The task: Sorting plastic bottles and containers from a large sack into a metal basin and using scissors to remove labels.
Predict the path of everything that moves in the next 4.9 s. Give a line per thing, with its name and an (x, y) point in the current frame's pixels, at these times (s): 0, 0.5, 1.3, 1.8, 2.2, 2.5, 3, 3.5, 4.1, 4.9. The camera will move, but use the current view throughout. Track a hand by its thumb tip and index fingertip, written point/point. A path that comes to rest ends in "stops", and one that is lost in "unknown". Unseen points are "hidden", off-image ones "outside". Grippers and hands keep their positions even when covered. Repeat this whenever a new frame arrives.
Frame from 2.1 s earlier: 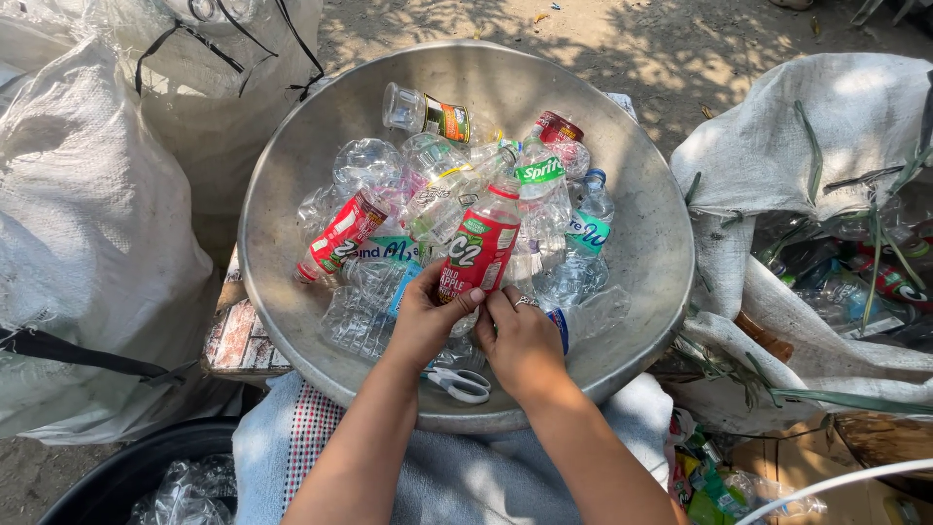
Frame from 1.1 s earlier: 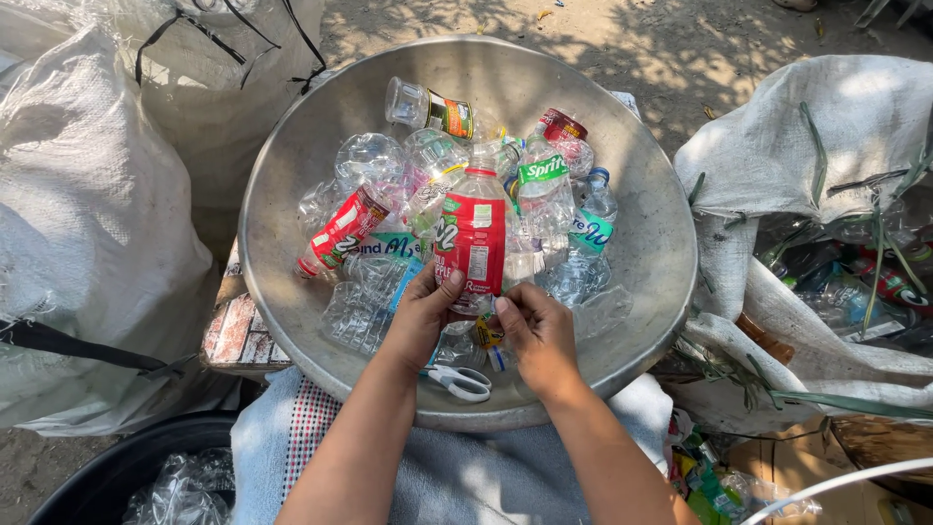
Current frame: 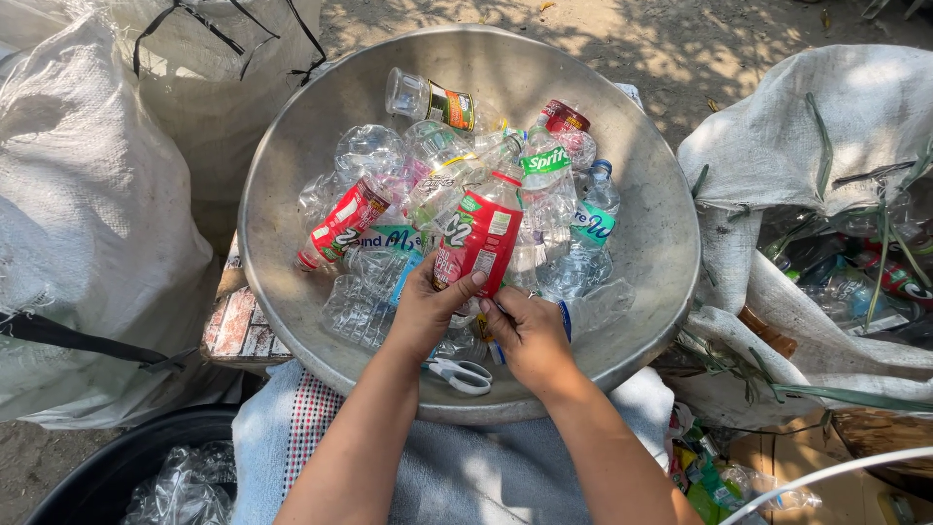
clear plastic C2 bottle with red neck ring: (480, 238) (470, 232) (475, 228) (483, 238) (465, 233) (459, 235) (474, 239) (473, 236) (489, 242) (489, 243)
red C2 bottle label: (477, 242) (468, 236) (475, 234) (483, 246) (474, 240) (468, 240) (478, 252) (482, 249) (494, 258) (494, 265)
left hand: (481, 275)/(470, 257) (467, 261)/(468, 256) (478, 270)/(459, 233) (492, 288)/(482, 254) (472, 276)/(474, 266) (480, 275)/(477, 266) (491, 288)/(487, 268) (487, 278)/(452, 242) (498, 311)/(464, 246) (485, 313)/(494, 248)
right hand: (483, 297)/(487, 316) (502, 291)/(493, 305) (494, 292)/(500, 292) (498, 303)/(500, 307) (578, 264)/(575, 267) (521, 281)/(550, 255) (506, 297)/(523, 271) (513, 289)/(518, 289) (521, 285)/(524, 285) (497, 298)/(517, 272)

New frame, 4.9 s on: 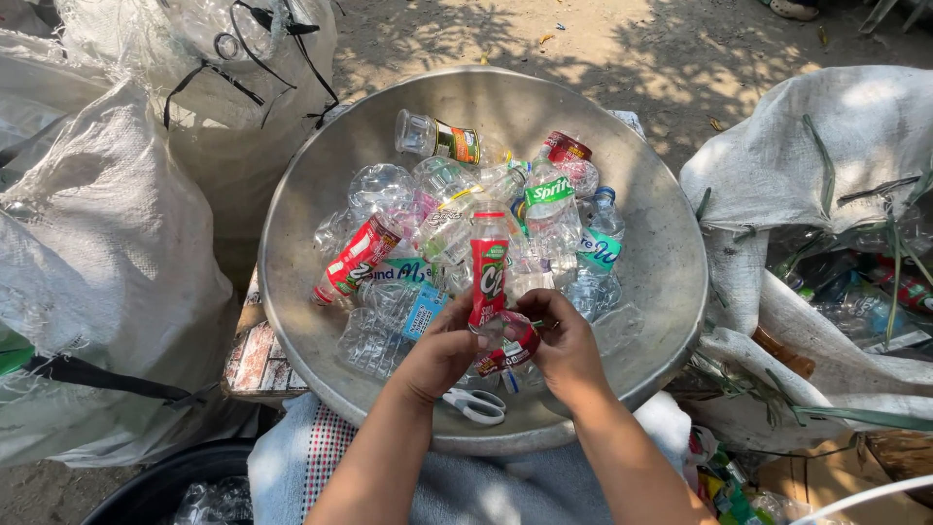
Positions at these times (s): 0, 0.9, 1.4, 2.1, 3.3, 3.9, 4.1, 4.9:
clear plastic C2 bottle with red neck ring: (490, 277) (486, 294) (473, 292) (485, 298) (500, 286) (497, 288) (481, 285) (444, 272)
red C2 bottle label: (496, 299) (499, 311) (482, 300) (500, 315) (513, 304) (514, 310) (500, 302) (495, 273)
left hand: (489, 346)/(495, 282) (474, 359)/(493, 304) (487, 329)/(486, 299) (497, 349)/(496, 311) (505, 325)/(479, 262) (486, 333)/(481, 279) (465, 333)/(482, 298) (467, 302)/(461, 286)
right hand: (500, 331)/(519, 304) (519, 324)/(524, 327) (496, 337)/(524, 307) (523, 323)/(538, 323) (518, 320)/(537, 327) (518, 320)/(534, 322) (550, 307)/(551, 312) (595, 330)/(659, 286)

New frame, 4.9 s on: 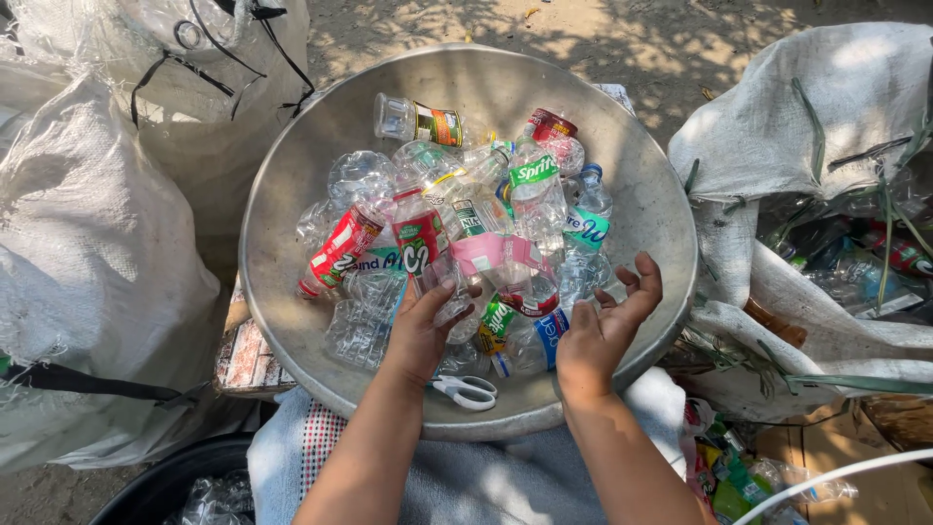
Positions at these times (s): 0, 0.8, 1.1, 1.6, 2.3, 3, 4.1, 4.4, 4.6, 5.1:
clear plastic C2 bottle with red neck ring: (426, 255) (484, 270) (476, 273) (472, 279) (479, 280) (486, 290) stops
red C2 bottle label: (478, 254) (502, 279) (515, 274) (510, 278) (508, 279) (519, 276) (522, 286) stops
left hand: (450, 285)/(444, 268) (490, 314)/(481, 283) (478, 293)/(446, 241) (496, 325)/(467, 264) (477, 303)/(486, 285) (491, 310)/(484, 282) (498, 311)/(487, 284) stops
right hand: (581, 307)/(644, 259) (499, 304)/(515, 269) (513, 302)/(516, 300) (534, 288)/(525, 284) (488, 328)/(515, 275) (532, 292)/(534, 293) (518, 293)/(521, 284) (527, 296)/(524, 293) (532, 294)/(525, 295) (524, 293)/(525, 288)

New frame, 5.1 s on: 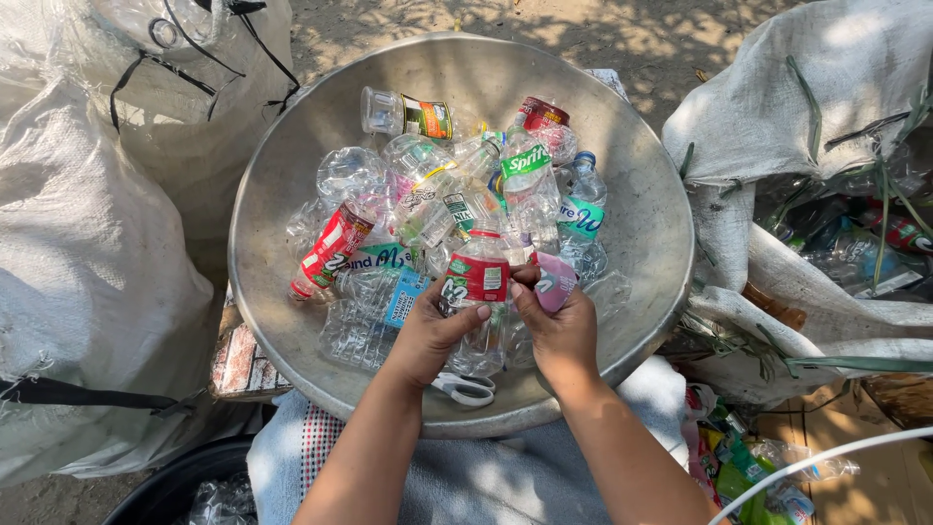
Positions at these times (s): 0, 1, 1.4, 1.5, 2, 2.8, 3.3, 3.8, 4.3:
clear plastic C2 bottle with red neck ring: (477, 290) (483, 303) (483, 294) (484, 293) (488, 292) (417, 279) (401, 269) (407, 266) (416, 263)
red C2 bottle label: (513, 280) (529, 283) (529, 280) (531, 280) (533, 280) (549, 254) (598, 259) (584, 247) (611, 228)
left hand: (490, 311)/(480, 283) (493, 316)/(484, 297) (496, 312)/(478, 268) (495, 313)/(477, 269) (495, 315)/(479, 269) (376, 272)/(421, 278) (376, 278)/(398, 279) (382, 268)/(400, 268) (393, 263)/(412, 260)
right hand: (515, 287)/(516, 282) (532, 287)/(526, 288) (514, 287)/(521, 275) (516, 282)/(519, 279) (527, 280)/(524, 284) (575, 257)/(571, 260) (555, 270)/(624, 232) (609, 260)/(591, 251) (570, 268)/(575, 225)

